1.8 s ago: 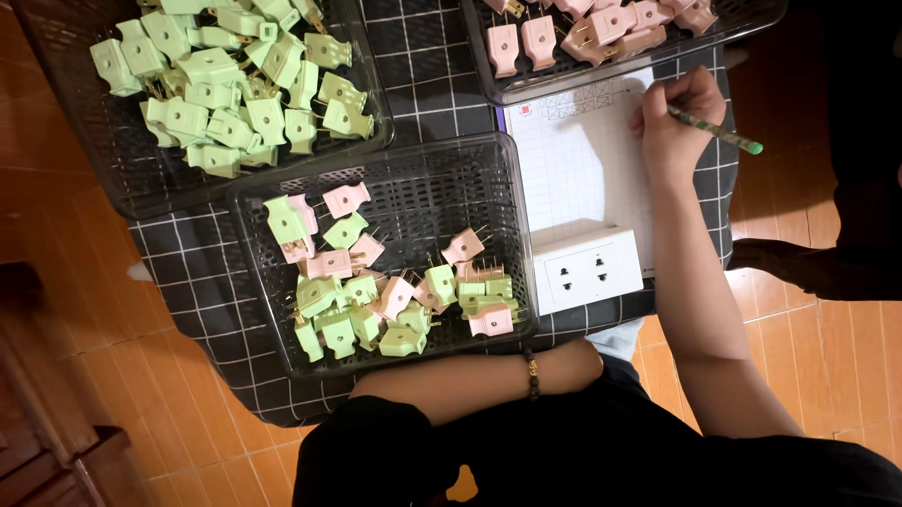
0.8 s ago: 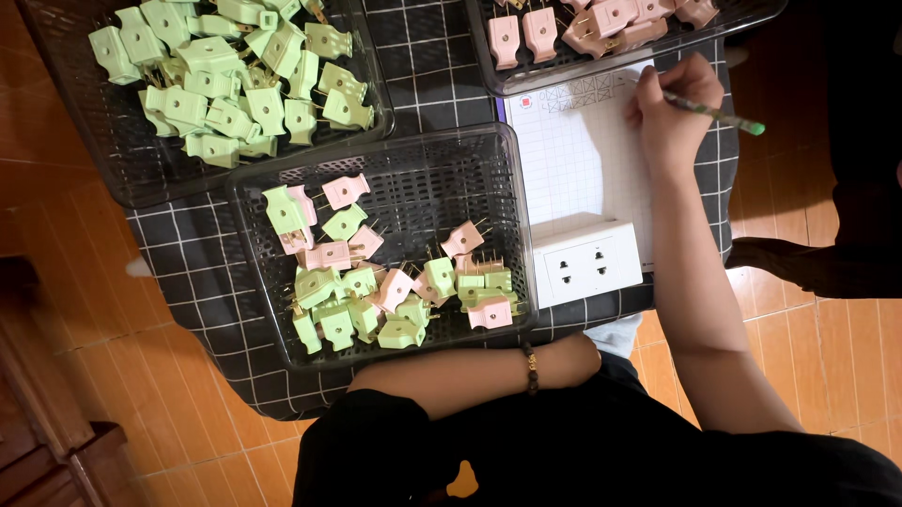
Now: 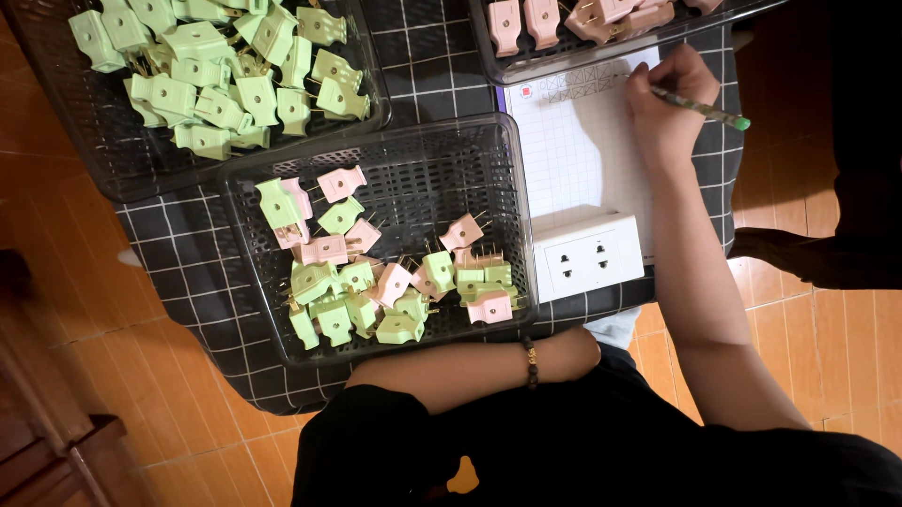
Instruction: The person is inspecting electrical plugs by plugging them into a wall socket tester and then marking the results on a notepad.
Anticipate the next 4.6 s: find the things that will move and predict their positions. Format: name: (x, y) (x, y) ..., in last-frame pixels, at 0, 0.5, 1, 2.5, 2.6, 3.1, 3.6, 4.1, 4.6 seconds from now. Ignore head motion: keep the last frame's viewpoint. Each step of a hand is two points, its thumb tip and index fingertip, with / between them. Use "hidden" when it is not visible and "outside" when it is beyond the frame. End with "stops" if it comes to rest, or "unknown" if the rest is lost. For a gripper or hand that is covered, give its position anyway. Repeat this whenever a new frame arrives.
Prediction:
green patterned pen: (696, 106) (716, 116) (589, 213) hidden hidden hidden hidden hidden hidden
light green plug: (340, 215) (340, 215) (340, 215) (368, 201) (366, 207) stops
pink plug: (340, 183) (340, 183) (340, 183) (319, 214) (321, 218) (332, 239) stops
left hand: (584, 358)/(575, 363) (580, 354)/(569, 360) (606, 419)/(604, 397) (378, 276)/(364, 227) (378, 278)/(370, 236) (466, 262)/(469, 249) (453, 273)/(453, 274) (407, 305)/(427, 252) (523, 405)/(578, 418)
right hand: (641, 66)/(654, 85) (671, 67)/(679, 82) (638, 223)/(628, 198) (663, 383)/(658, 389) (683, 497)/(702, 503) outside outside outside (581, 484)/(607, 416)

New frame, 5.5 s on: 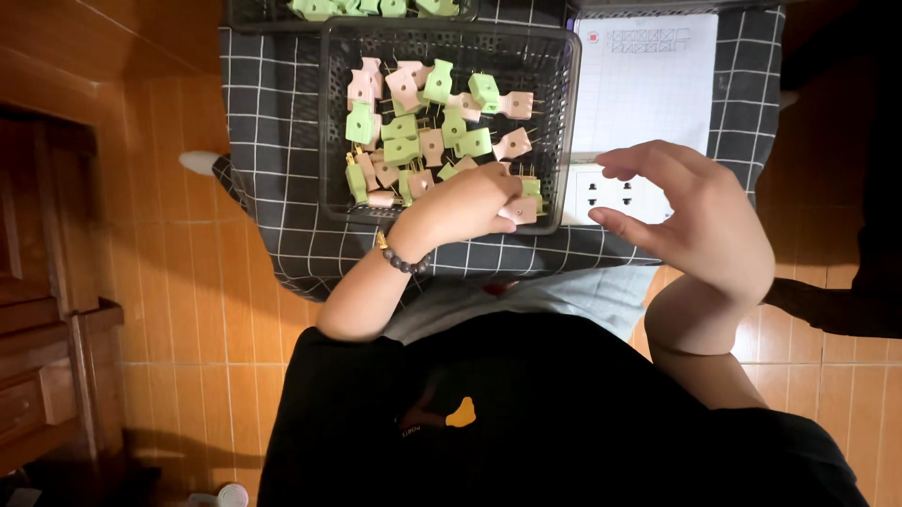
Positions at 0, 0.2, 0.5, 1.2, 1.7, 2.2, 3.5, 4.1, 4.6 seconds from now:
pink plug: (520, 210) (520, 212) (613, 117) (649, 62) (650, 69) (638, 93) (650, 100) (649, 69) (645, 80)
left hand: (512, 230)/(504, 217) (518, 218)/(510, 224) (589, 119)/(608, 90) (598, 71)/(624, 3) (609, 107)/(614, 22) (599, 91)/(623, 34) (650, 118)/(677, 32) (619, 89)/outside (637, 114)/outside
right hand: (596, 212)/(604, 168) (600, 212)/(608, 164) (611, 193)/(638, 95) (674, 100)/(715, 25) (681, 105)/(698, 29) (673, 128)/(693, 72) (653, 105)/(673, 42) (686, 82)/(708, 24) (695, 90)/(691, 51)

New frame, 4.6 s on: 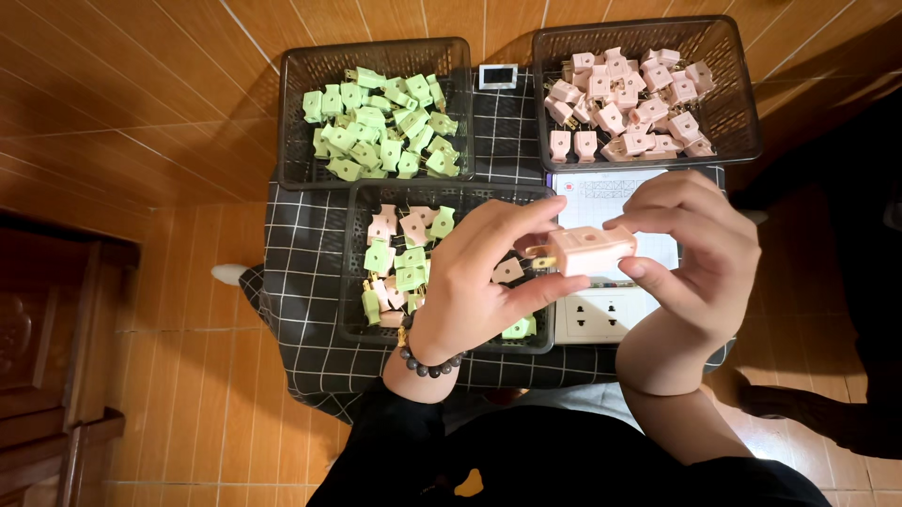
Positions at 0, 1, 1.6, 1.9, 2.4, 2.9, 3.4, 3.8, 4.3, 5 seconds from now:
left hand: (583, 278)/(559, 206) (559, 262)/(571, 217) (558, 255)/(566, 219) (568, 266)/(560, 228) (573, 270)/(565, 217) (581, 258)/(582, 216) (570, 278)/(562, 219) (583, 289)/(588, 240) (591, 280)/(597, 228) (570, 262)/(573, 213)
right hand: (625, 259)/(621, 228) (593, 283)/(626, 252) (596, 295)/(615, 260) (618, 267)/(629, 225) (623, 261)/(632, 218) (595, 293)/(610, 263) (627, 271)/(641, 225) (588, 250)/(584, 217) (601, 249)/(593, 215) (617, 275)/(631, 222)

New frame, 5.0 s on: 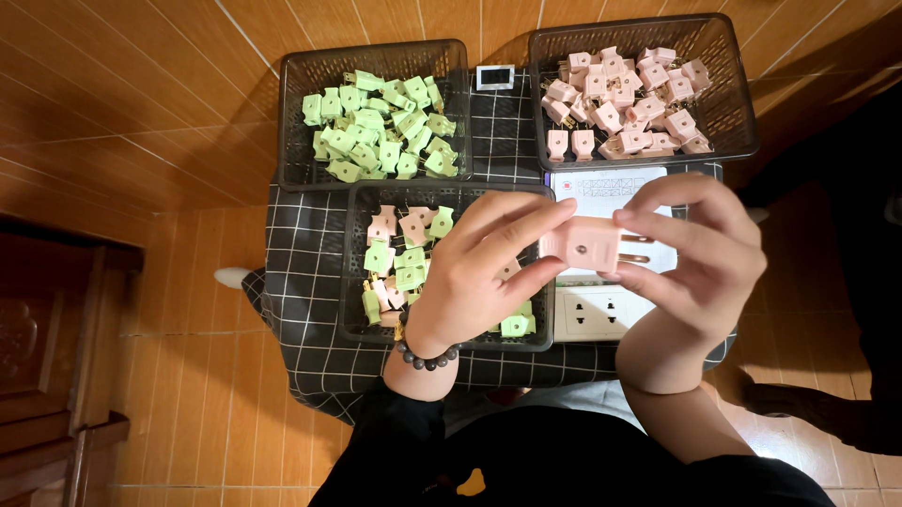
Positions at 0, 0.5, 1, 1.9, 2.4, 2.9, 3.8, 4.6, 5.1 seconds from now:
pink plug: (582, 245) (590, 262) (578, 259) (599, 255) (575, 263) (577, 246) (522, 263) hidden hidden
left hand: (564, 256)/(565, 207) (570, 289)/(565, 241) (554, 251)/(571, 217) (575, 283)/(568, 196) (578, 279)/(574, 222) (571, 254)/(569, 208) (547, 301)/(530, 238) (575, 316)/(562, 305) (588, 305)/(585, 310)
right hand: (611, 268)/(624, 216) (618, 291)/(608, 235) (597, 288)/(608, 249) (616, 281)/(636, 218) (579, 261)/(572, 212) (605, 261)/(617, 217) (571, 303)/(576, 258) (573, 339)/(591, 284) (584, 334)/(601, 274)

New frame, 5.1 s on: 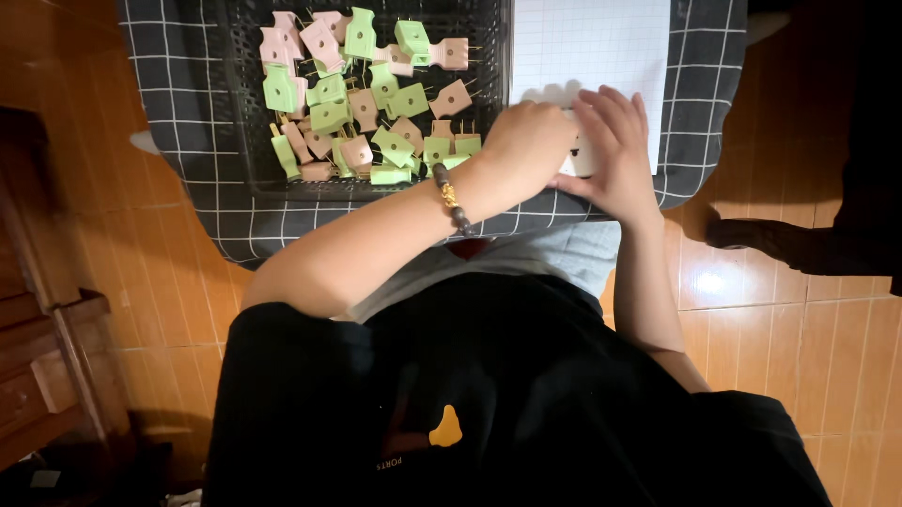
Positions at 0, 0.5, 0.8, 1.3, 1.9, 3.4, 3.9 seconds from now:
green patterned pen: hidden hidden hidden hidden hidden (779, 11) outside
left hand: (555, 148)/(552, 155) (561, 137)/(581, 114) (575, 138)/(568, 160) (601, 125)/(607, 118) (600, 178)/(580, 141) (557, 292)/(557, 287) (558, 291)/(547, 295)
right hand: (544, 182)/(573, 104) (550, 183)/(581, 110) (549, 184)/(582, 110) (566, 141)/(595, 96) (553, 176)/(587, 108) outside outside

